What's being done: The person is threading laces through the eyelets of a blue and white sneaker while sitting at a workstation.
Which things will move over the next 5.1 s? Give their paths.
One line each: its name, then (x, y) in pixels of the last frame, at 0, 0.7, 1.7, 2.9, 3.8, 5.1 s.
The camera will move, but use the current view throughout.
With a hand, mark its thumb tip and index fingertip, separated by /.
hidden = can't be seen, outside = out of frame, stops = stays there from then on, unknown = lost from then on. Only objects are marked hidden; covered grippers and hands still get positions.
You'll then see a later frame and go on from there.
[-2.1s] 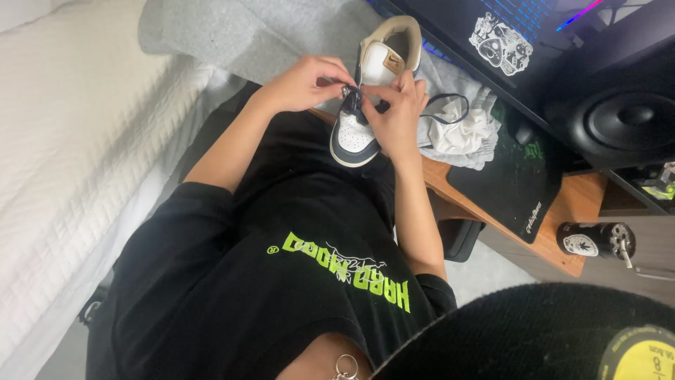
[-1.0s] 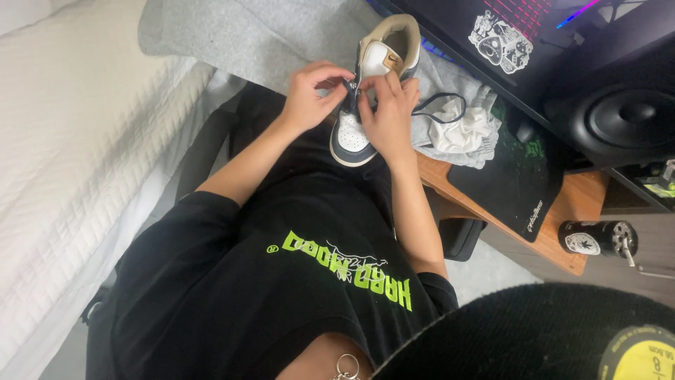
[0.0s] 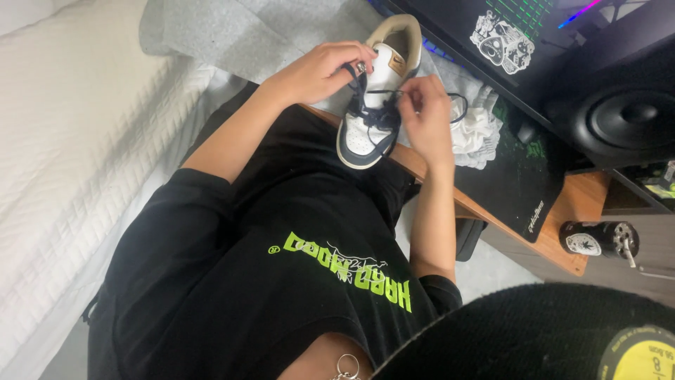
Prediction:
navy shoelace: (382, 107) (381, 108) (402, 107) (383, 108) (389, 108) (404, 108)
left hand: (356, 67)/(370, 76) (354, 69)/(369, 77) (352, 64)/(370, 75) (349, 63)/(371, 74) (355, 71)/(374, 77) (356, 87)/(377, 83)
right hand: (407, 98)/(401, 94) (389, 97)/(388, 93) (471, 95)/(473, 88) (408, 99)/(410, 103) (413, 100)/(419, 99) (464, 112)/(464, 114)

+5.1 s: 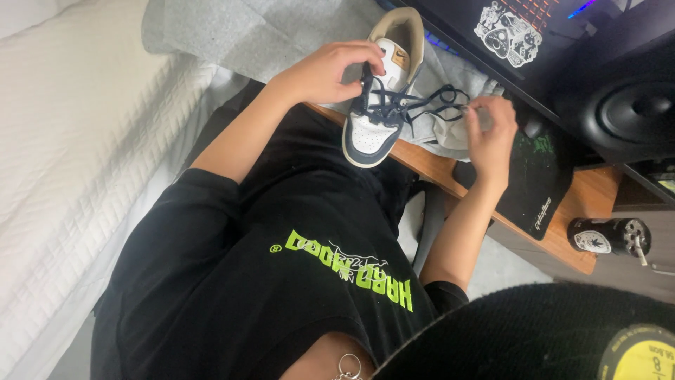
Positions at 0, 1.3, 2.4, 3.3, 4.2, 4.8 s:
navy shoelace: (406, 103) (395, 106) (376, 104) (373, 107) (380, 104) (388, 104)
left hand: (357, 83)/(377, 78) (363, 90)/(371, 82) (357, 90)/(361, 83) (356, 96)/(355, 93) (352, 81)/(366, 77) (372, 85)/(371, 80)
right hand: (469, 106)/(469, 109) (422, 108)/(422, 111) (378, 91)/(377, 89) (379, 89)/(379, 87) (409, 94)/(402, 95) (417, 91)/(417, 96)

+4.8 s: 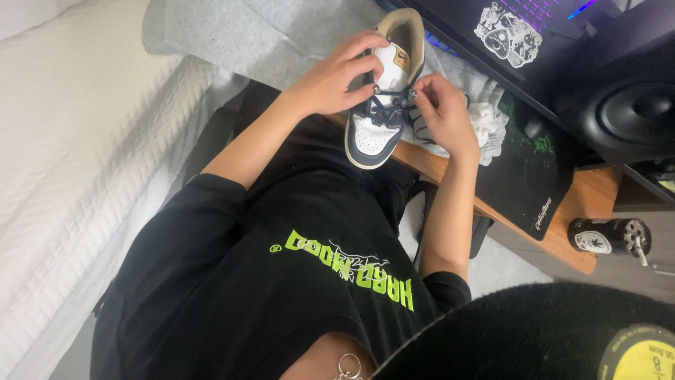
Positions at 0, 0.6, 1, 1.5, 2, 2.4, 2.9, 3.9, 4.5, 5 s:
navy shoelace: (388, 104) (393, 105) (392, 103) (408, 103) (425, 106) (435, 112) (418, 76) (399, 70) stops
left hand: (373, 86)/(371, 81) (376, 81)/(402, 68) (366, 83)/(395, 51) (388, 105)/(393, 101) (387, 100)/(378, 107) (403, 107)/(401, 114) (370, 58)/(371, 72) (319, 40)/(318, 52) (313, 37)/(311, 46) (313, 44)/(315, 47)
right hand: (417, 92)/(417, 97) (420, 97)/(412, 113) (418, 91)/(420, 102) (456, 97)/(452, 119) (524, 111)/(490, 118) (522, 122)/(500, 136) (520, 94)/(500, 102) (488, 107)/(485, 107) (483, 108)/(475, 85) (476, 106)/(467, 98)

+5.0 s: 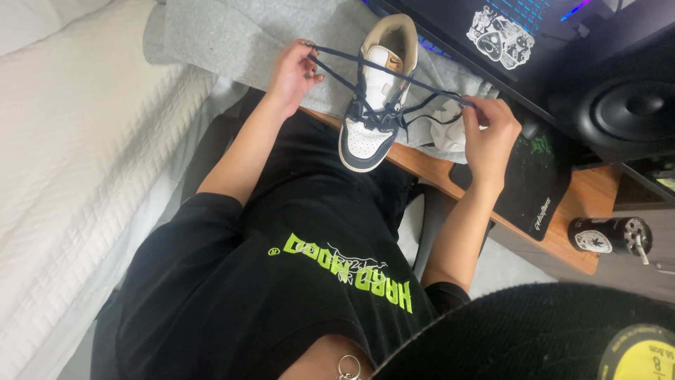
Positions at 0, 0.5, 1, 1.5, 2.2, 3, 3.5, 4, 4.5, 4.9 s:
navy shoelace: (392, 74) (398, 83) (408, 83) (402, 99) (408, 78) (413, 70) (411, 69) (409, 73) stops
left hand: (310, 50)/(312, 54) (348, 80)/(354, 80) (392, 116)/(394, 108) (383, 149)/(386, 148) (374, 91)/(390, 62) (386, 94)/(397, 89) (384, 95)/(397, 93) (385, 102)/(389, 105) (386, 101)/(390, 103) (391, 99)/(396, 95)
right hand: (471, 108)/(462, 100) (456, 106)/(459, 105) (440, 97)/(444, 99) (436, 98)/(444, 93) (426, 97)/(432, 87) (419, 94)/(433, 91) (417, 97)/(431, 94) (414, 103)/(429, 103) (410, 103)/(427, 107) (405, 103)/(424, 100)

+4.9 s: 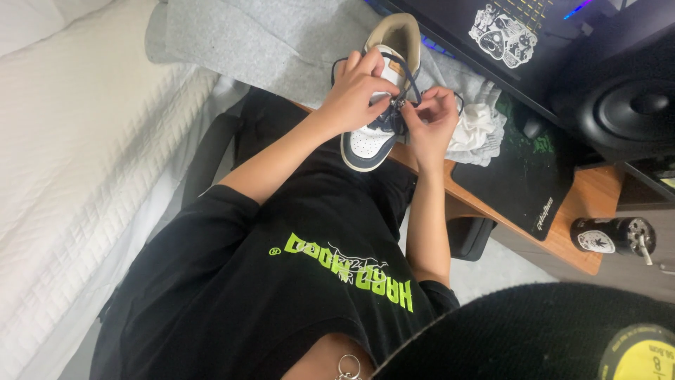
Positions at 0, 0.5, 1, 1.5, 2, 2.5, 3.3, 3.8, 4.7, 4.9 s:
navy shoelace: (407, 74) (406, 78) (391, 87) (401, 84) (392, 92) (385, 92) (384, 91) (386, 89) (402, 110) (403, 111)
left hand: (391, 98)/(397, 95) (391, 95)/(392, 96) (381, 94)/(385, 94) (386, 97)/(395, 93) (386, 92)/(383, 97) (373, 86)/(369, 95) (357, 75)/(361, 73) (340, 86)/(345, 76) (369, 124)/(380, 131) (384, 100)/(383, 88)
right hand: (406, 103)/(425, 99) (407, 103)/(426, 97) (404, 105)/(421, 102) (407, 105)/(421, 103) (394, 107)/(415, 95) (389, 109)/(405, 96) (402, 105)/(402, 102) (431, 100)/(432, 91) (456, 95)/(457, 93) (450, 101)/(452, 102)

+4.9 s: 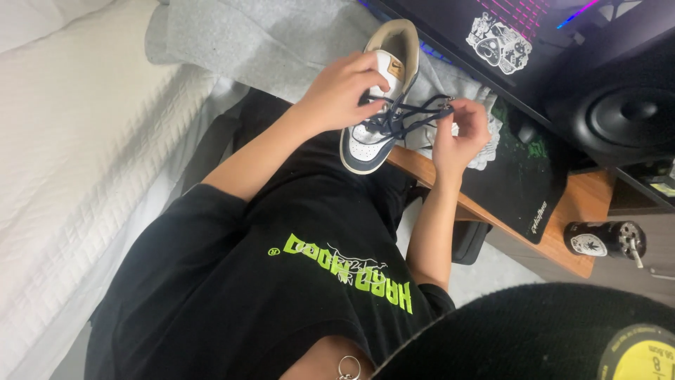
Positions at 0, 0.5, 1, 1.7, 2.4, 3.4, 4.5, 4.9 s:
navy shoelace: (403, 114) (403, 115) (399, 115) (376, 92) (374, 107) (379, 103) (376, 98) (381, 105)
left hand: (384, 103)/(383, 91) (386, 92)/(384, 93) (376, 87)/(378, 89) (312, 37)/(328, 31) (367, 73)/(378, 63) (379, 77)/(375, 80) (360, 58)/(369, 52) (378, 87)/(391, 80)
right hand: (449, 105)/(450, 106) (453, 106)/(455, 105) (440, 108)/(433, 96) (415, 100)/(402, 97) (403, 106)/(398, 97) (409, 110)/(400, 96) (392, 107)/(390, 106) (397, 109)/(396, 108)

